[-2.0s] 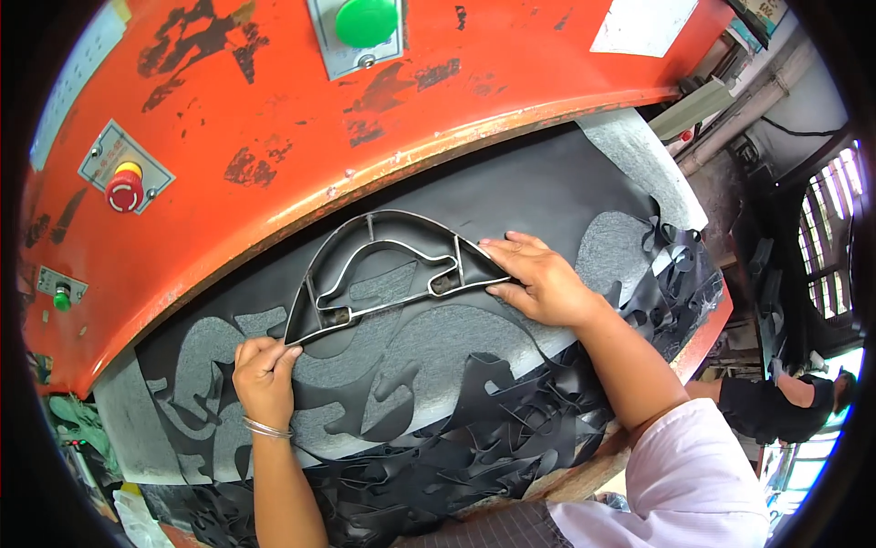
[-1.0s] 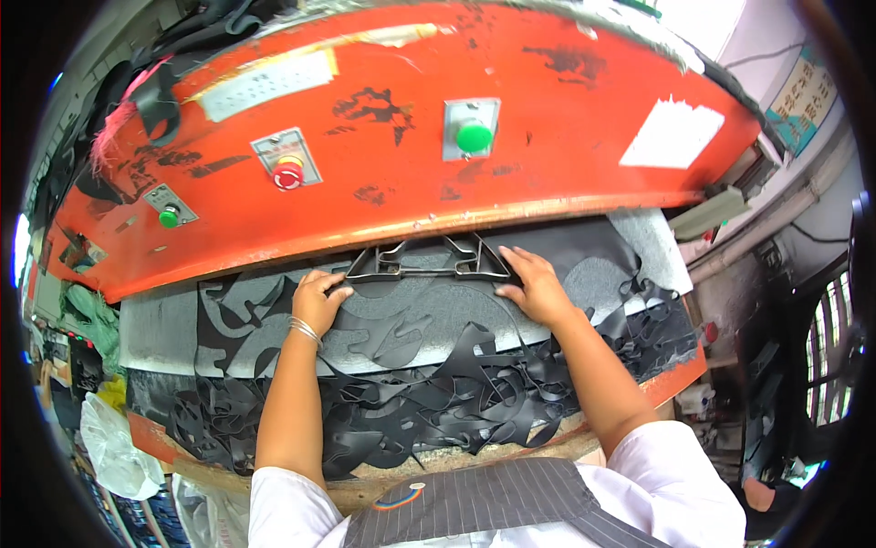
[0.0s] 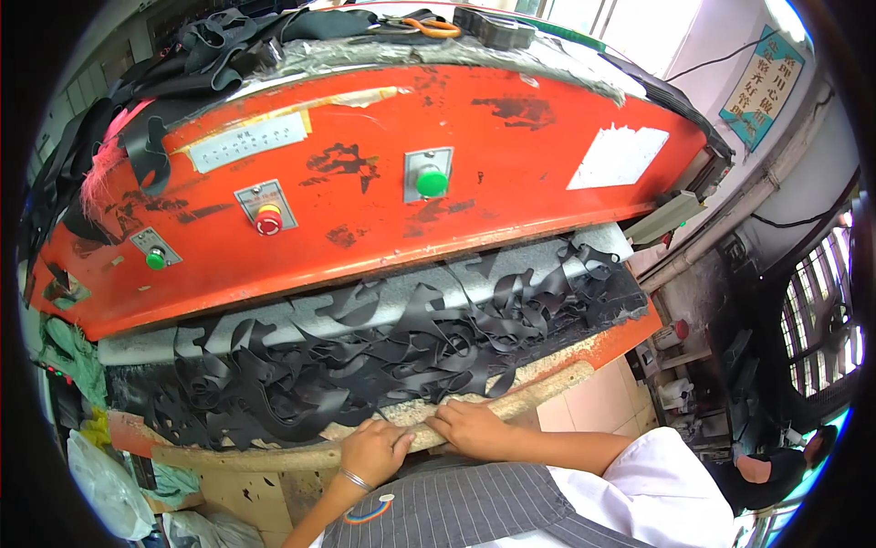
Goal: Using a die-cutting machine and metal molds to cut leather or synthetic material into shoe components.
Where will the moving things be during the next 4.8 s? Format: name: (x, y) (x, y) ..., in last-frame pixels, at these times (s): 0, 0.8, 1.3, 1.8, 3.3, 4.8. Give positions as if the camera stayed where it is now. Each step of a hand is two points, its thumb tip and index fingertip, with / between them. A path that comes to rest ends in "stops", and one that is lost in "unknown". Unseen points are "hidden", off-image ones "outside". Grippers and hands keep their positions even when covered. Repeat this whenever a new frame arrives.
large arch-shaped metal cutting die: hidden (372, 227) (408, 334) (435, 302) (490, 214) hidden
sliding press table with cutting board: (376, 326) (483, 261) stops
left hand: (409, 438)/(403, 433) (415, 394)/(412, 395) (300, 318)/(354, 319) (419, 329)/(432, 326) (484, 266)/(470, 249) (288, 336)/(281, 330)
right hand: (442, 452)/(429, 420) (392, 252)/(408, 216) (443, 311)/(433, 291) (468, 401)/(451, 310) (514, 242)/(521, 220) (459, 317)/(458, 286)

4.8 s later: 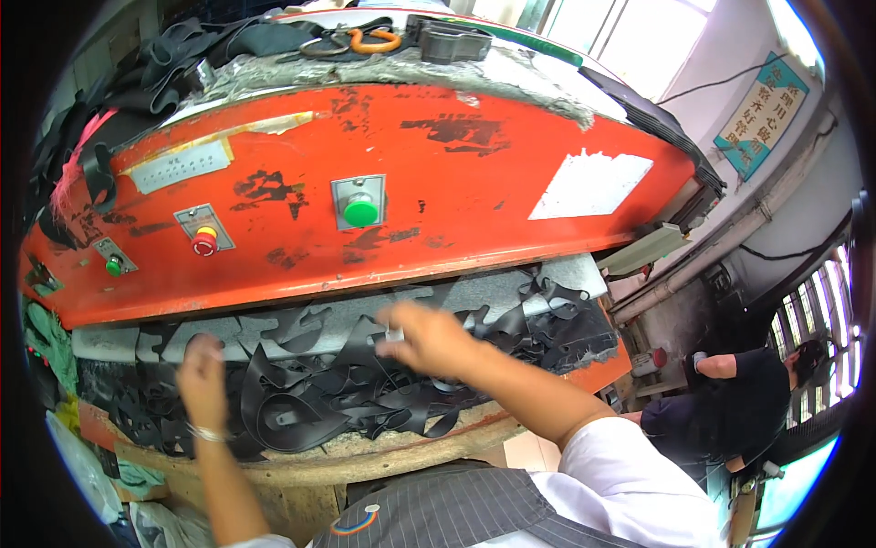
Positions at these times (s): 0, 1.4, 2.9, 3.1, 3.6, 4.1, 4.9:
large arch-shaped metal cutting die: hidden (430, 218) (432, 333) (440, 356) (423, 343) (469, 220) (471, 212)
left hand: (215, 358)/(211, 350) (410, 313)/(397, 285) (474, 333)/(440, 303) (471, 338)/(446, 315) (422, 348)/(413, 340) (371, 432)/(327, 404) (385, 254)/(377, 230)
right hand: (379, 355)/(381, 323) (404, 253)/(407, 241) (500, 389)/(487, 339) (501, 391)/(485, 325) (499, 387)/(484, 347) (494, 263)/(506, 246) (505, 263)/(513, 229)

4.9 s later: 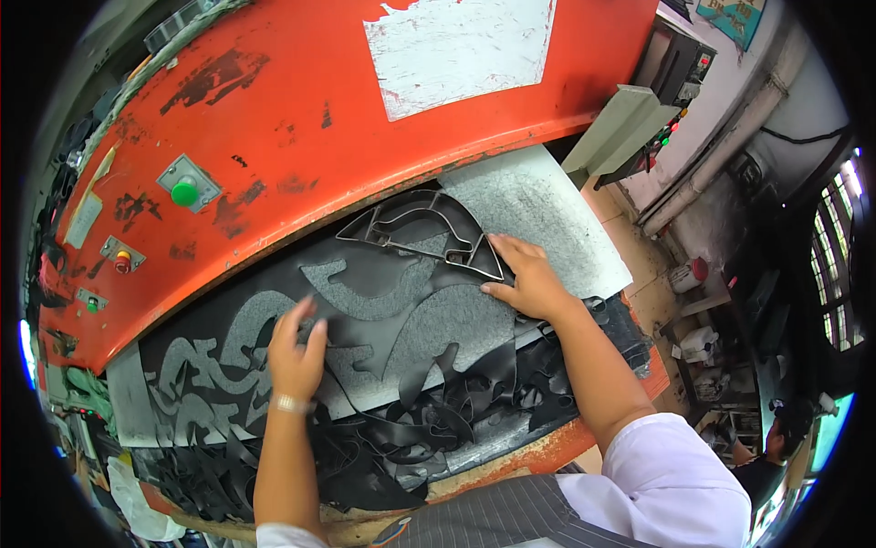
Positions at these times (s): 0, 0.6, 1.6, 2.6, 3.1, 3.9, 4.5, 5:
large arch-shaped metal cutting die: (422, 230) (427, 227) (433, 213) (432, 216) (434, 210) (439, 202) (434, 209) (421, 240)
left hand: (314, 331)/(299, 303) (348, 281)/(321, 239) (335, 284)/(315, 251) (345, 290)/(324, 251) (341, 281)/(318, 249) (339, 283)/(314, 247) (338, 285)/(316, 251) (358, 288)/(336, 250)

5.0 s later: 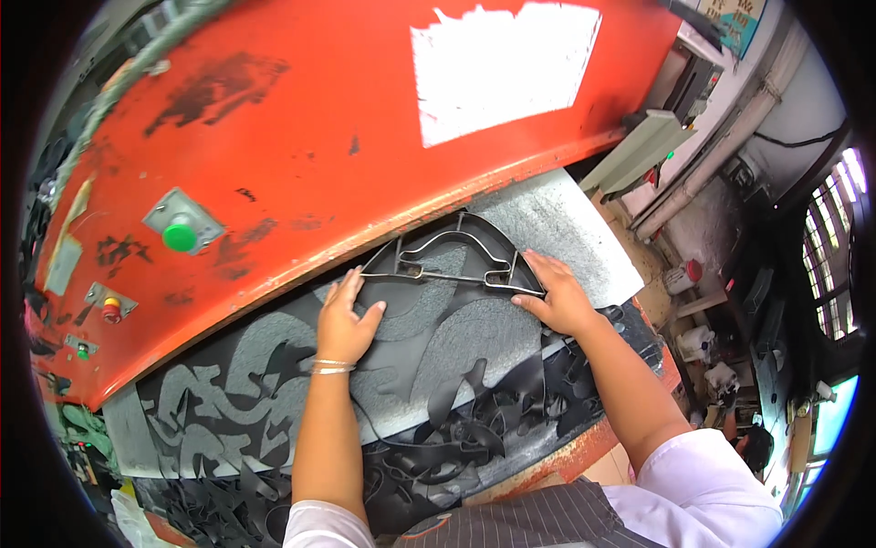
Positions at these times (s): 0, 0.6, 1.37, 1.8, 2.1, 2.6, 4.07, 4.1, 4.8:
large arch-shaped metal cutting die: (452, 256) (483, 284) (483, 284) (483, 284) (483, 284) (480, 197) (499, 472) (495, 470) (518, 477)
stack of cut black leather pieces: hidden hidden hidden hidden hidden hidden (333, 515) (328, 516) (301, 543)
sliding press table with cutting board: (404, 397) (404, 397) (404, 397) (382, 393) (317, 445) stops
left hand: (383, 306)/(359, 267) (130, 401)/(118, 400) (373, 537)/(371, 528) (430, 537)/(422, 533) (390, 465)/(384, 463) (396, 315)/(380, 288) (297, 527)/(282, 521) (287, 528)/(277, 522) outside
right hand: (518, 303)/(529, 254) (318, 401)/(314, 328) (436, 539)/(426, 512) (467, 532)/(458, 518) (470, 361)/(491, 317) (513, 232)/(527, 223) (541, 500)/(541, 473) (538, 500)/(539, 473) (450, 535)/(445, 506)

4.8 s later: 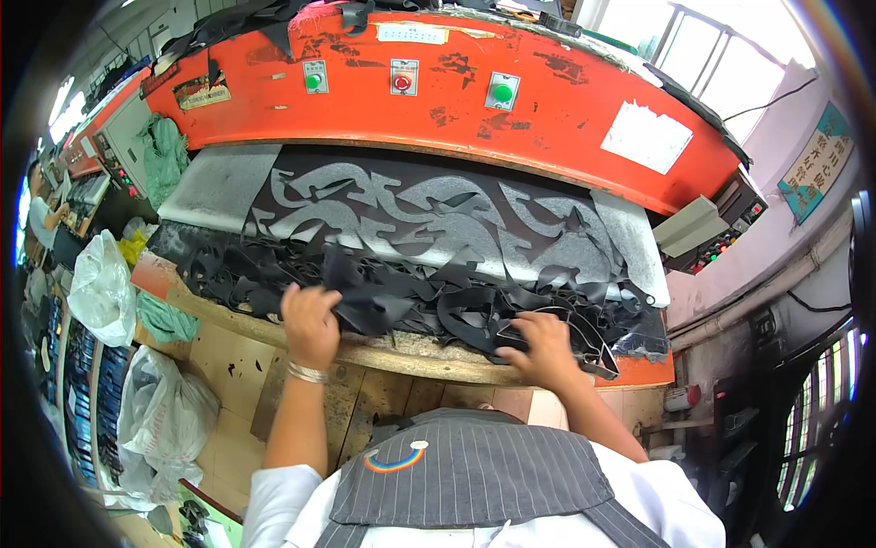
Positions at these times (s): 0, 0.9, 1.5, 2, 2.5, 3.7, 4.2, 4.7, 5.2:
large arch-shaped metal cutting die: (561, 341) (545, 327) stops
small curved metal cutting die: hidden hidden hidden hidden hidden hidden (510, 105) (529, 216) (528, 216)
stack of cut black leather pieces: (367, 297) (383, 408) outside hidden hidden hidden hidden hidden hidden
left hand: (324, 308)/(332, 299) (374, 428)/(385, 419) outside (255, 397)/(250, 390) (329, 312)/(310, 291) (316, 307)/(299, 291) (308, 307)/(295, 291) (303, 299)/(291, 284) (295, 299)/(275, 275)
right hand: (502, 354)/(517, 320) (397, 416)/(379, 407) (447, 343)/(423, 315) (359, 373)/(345, 341) (514, 226)/(514, 208) (428, 2)/outside (523, 129)/(530, 127) (536, 240)/(539, 228) (537, 241)/(539, 228)

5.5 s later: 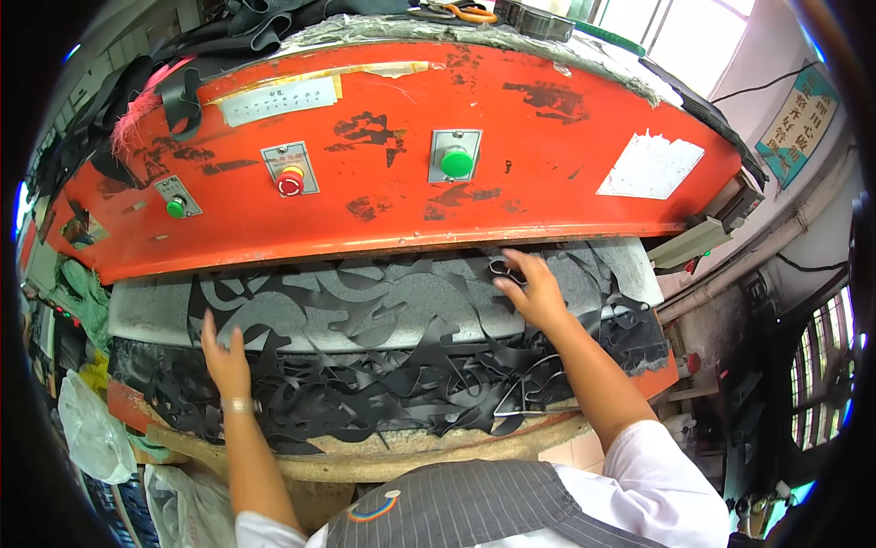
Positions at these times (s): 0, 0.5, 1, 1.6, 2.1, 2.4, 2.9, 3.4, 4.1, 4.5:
small curved metal cutting die: (504, 267) hidden hidden (488, 261) (470, 235) (475, 245) (475, 249) (478, 260) (478, 260) (469, 236)
sliding press table with cutting board: (383, 342) (383, 342) (416, 333) (409, 339) (398, 342) (398, 342) (398, 342) (398, 342) (394, 334) (410, 334)
left hand: (233, 330)/(208, 308) (289, 380)/(287, 367) (393, 444)/(388, 445) (403, 446)/(387, 454) (405, 448)/(390, 457) (401, 446)/(390, 455) (383, 422)/(375, 431) (193, 223)/(163, 208) (407, 457)/(402, 457) (401, 452)/(388, 459)
right hand: (498, 286)/(507, 253) (447, 373)/(467, 346) (447, 446)/(446, 433) (479, 270)/(500, 250) (466, 252)/(477, 234) (481, 278)/(472, 241) (482, 283)/(473, 242) (441, 171)/(464, 158) (477, 302)/(490, 292) (466, 246)/(480, 242)

